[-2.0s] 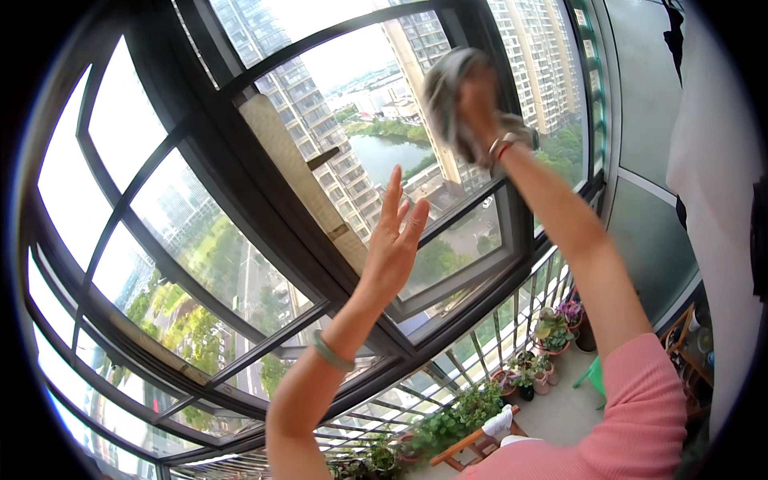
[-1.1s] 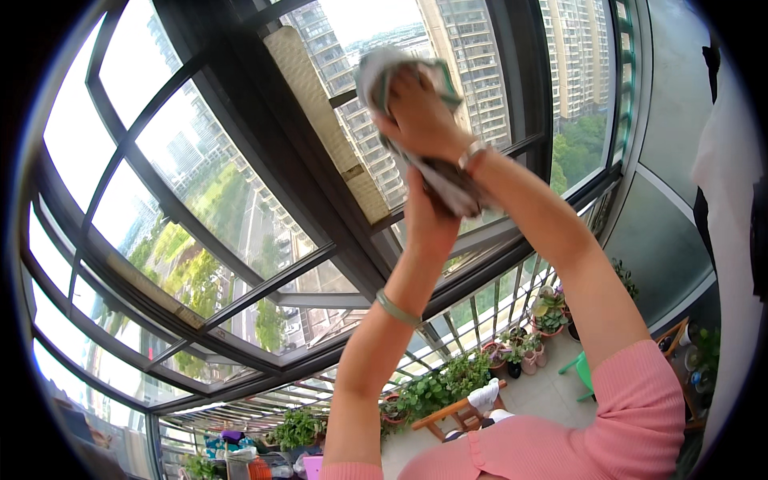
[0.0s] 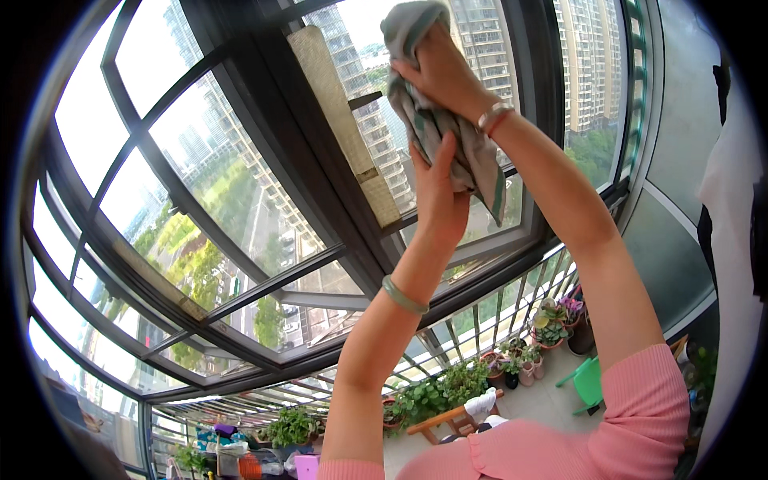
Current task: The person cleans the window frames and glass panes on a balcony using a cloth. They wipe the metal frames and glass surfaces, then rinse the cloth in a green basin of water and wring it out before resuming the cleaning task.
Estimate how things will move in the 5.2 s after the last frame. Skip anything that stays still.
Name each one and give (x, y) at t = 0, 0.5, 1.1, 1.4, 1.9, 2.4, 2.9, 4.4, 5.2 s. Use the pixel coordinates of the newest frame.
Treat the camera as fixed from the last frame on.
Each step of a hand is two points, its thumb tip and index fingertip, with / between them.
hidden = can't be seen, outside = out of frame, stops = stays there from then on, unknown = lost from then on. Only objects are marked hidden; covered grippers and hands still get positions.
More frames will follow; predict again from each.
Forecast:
gray cloth with teal stripes: (434, 114) (444, 101) (440, 110) (469, 229) (292, 170) (285, 152) (320, 220) (286, 179) (317, 265)
left hand: (451, 142)/(432, 128) (457, 130)/(435, 110) (463, 140)/(440, 120) (488, 251)/(476, 237) (318, 199)/(306, 177) (304, 186)/(292, 166) (330, 271)/(329, 252) (302, 233)/(298, 211) (348, 283)/(332, 264)
right hand: (394, 57)/(401, 38) (408, 39)/(414, 22) (400, 47)/(401, 23) (461, 199)/(441, 191) (267, 132)/(261, 123) (260, 114)/(258, 106) (294, 200)/(282, 190) (243, 152)/(255, 130) (280, 244)/(279, 240)

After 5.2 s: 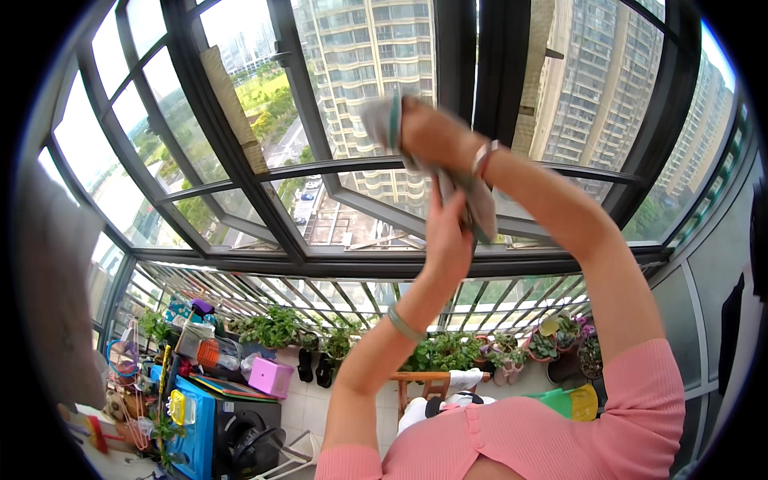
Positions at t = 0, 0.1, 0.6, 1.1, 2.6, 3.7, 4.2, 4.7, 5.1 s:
gray cloth with teal stripes: (432, 164) (430, 182) (381, 171) (337, 120) (461, 208) (395, 206) (549, 227) (616, 226) (621, 227)
left hand: (461, 194)/(442, 172) (462, 217)/(444, 194) (419, 193)/(403, 171) (373, 158)/(346, 133) (464, 267)/(455, 239) (432, 249)/(418, 225) (560, 272)/(552, 247) (609, 255)/(607, 235) (609, 259)/(608, 238)
right hand: (402, 128)/(402, 123) (406, 158)/(405, 155) (357, 145)/(356, 142) (317, 85)/(313, 79) (452, 189)/(442, 166) (376, 192)/(373, 190) (542, 201)/(538, 196) (627, 193)/(625, 183) (636, 196)/(640, 190)

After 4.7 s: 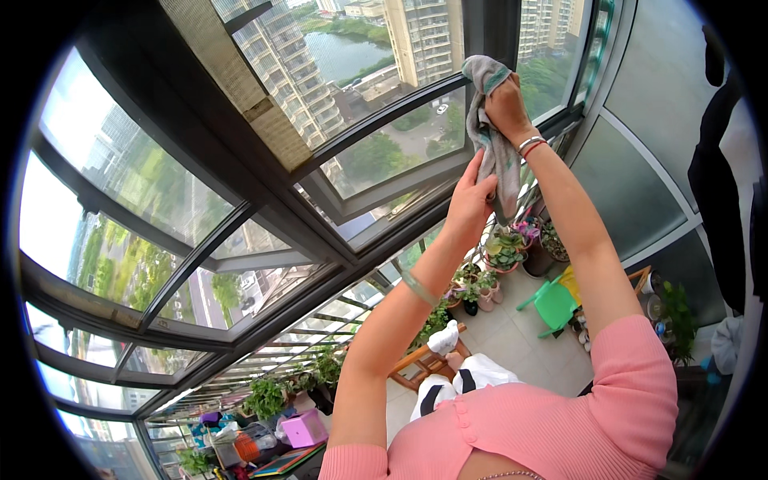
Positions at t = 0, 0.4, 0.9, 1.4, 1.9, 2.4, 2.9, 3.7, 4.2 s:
gray cloth with teal stripes: (492, 134) (501, 129) (486, 144) (443, 279) (478, 323) (489, 333) (496, 352) (477, 347) (494, 381)
left hand: (496, 178)/(485, 151) (500, 180)/(489, 153) (481, 212)/(470, 179) (413, 266)/(441, 262) (461, 324)/(473, 320) (464, 324)/(478, 325) (470, 338)/(479, 340) (462, 337)/(466, 328) (473, 374)/(477, 367)
right hand: (487, 87)/(478, 78) (505, 82)/(506, 72) (488, 82)/(489, 92) (448, 283)/(445, 267) (470, 332)/(480, 313) (473, 344)/(496, 322) (504, 348)/(500, 345) (476, 359)/(481, 335) (507, 383)/(504, 369)

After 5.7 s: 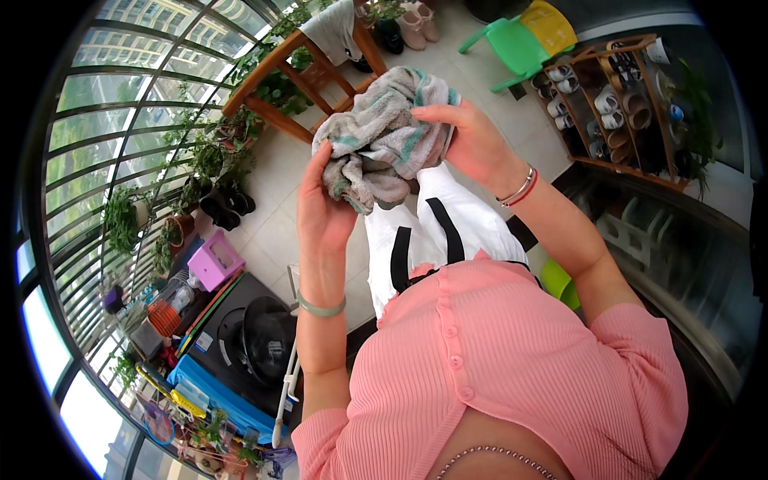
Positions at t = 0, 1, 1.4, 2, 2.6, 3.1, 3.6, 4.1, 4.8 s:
gray cloth with teal stripes: (382, 138) (351, 73) (340, 69) (384, 48) (433, 14) (442, 15) (407, 24) (500, 90) (597, 307)
left hand: (320, 145)/(340, 133) (303, 93)/(310, 82) (291, 83)/(310, 70) (336, 64)/(345, 54) (383, 11)/(377, 5) (387, 3)/outside (313, 19)/(352, 2) (475, 50)/(472, 43) (605, 293)/(603, 282)
right hand: (421, 111)/(400, 93) (376, 38)/(346, 22) (367, 30)/(338, 17) (402, 15)/(373, 5) outside (467, 4)/outside (433, 7)/outside (521, 82)/(511, 50) (608, 317)/(610, 309)

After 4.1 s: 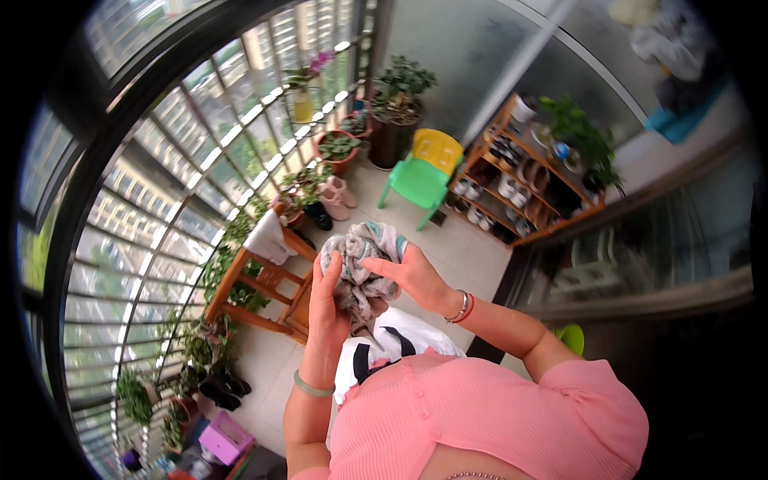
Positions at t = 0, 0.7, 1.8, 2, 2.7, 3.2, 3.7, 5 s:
gray cloth with teal stripes: (361, 270) (560, 353) (577, 378) (569, 367) (543, 342) (541, 344) (552, 346) (556, 346)
left hand: (334, 255)/(339, 242) (559, 338)/(556, 331) (578, 372)/(576, 368) (564, 362)/(563, 355) (541, 344)/(539, 335) (543, 336)/(536, 336) (543, 341)/(541, 345) (550, 344)/(547, 346)
right hand: (366, 262)/(359, 238) (576, 353)/(574, 345) (584, 385)/(583, 381) (576, 373)/(572, 370) (545, 349)/(551, 344) (542, 344)/(544, 345) (558, 339)/(560, 339) (560, 340)/(562, 340)

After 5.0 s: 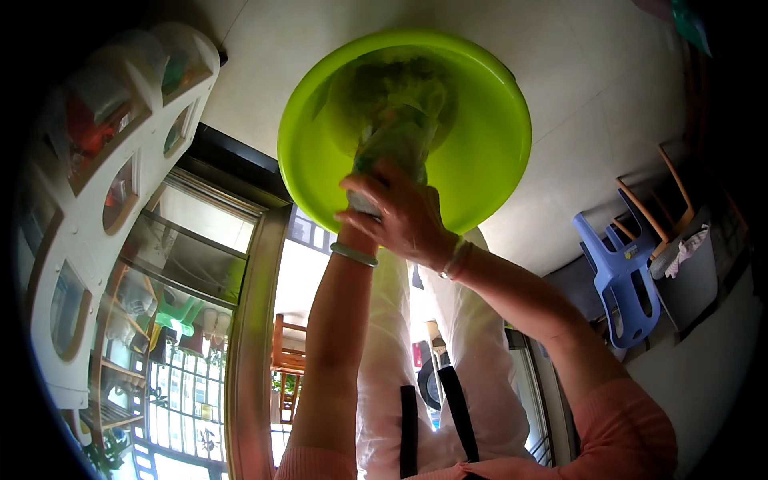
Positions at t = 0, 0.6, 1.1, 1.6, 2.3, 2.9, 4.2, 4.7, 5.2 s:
gray cloth with teal stripes: (394, 146) (382, 112) (374, 150) (382, 137) (384, 112) (425, 161) (418, 177) (420, 166) (411, 181)
left hand: (382, 141)/(392, 129) (346, 125)/(344, 119) (362, 117)/(369, 109) (370, 131)/(381, 120) (376, 126)/(358, 123) (430, 186)/(433, 156) (381, 155)/(409, 156) (419, 157)/(419, 146) (440, 185)/(448, 191)
right hand: (348, 212)/(356, 187) (407, 95)/(415, 90) (368, 193)/(370, 175) (354, 161)/(361, 148) (400, 118)/(401, 106) (472, 128)/(450, 106) (422, 153)/(424, 127) (428, 134)/(406, 135) (420, 142)/(407, 153)

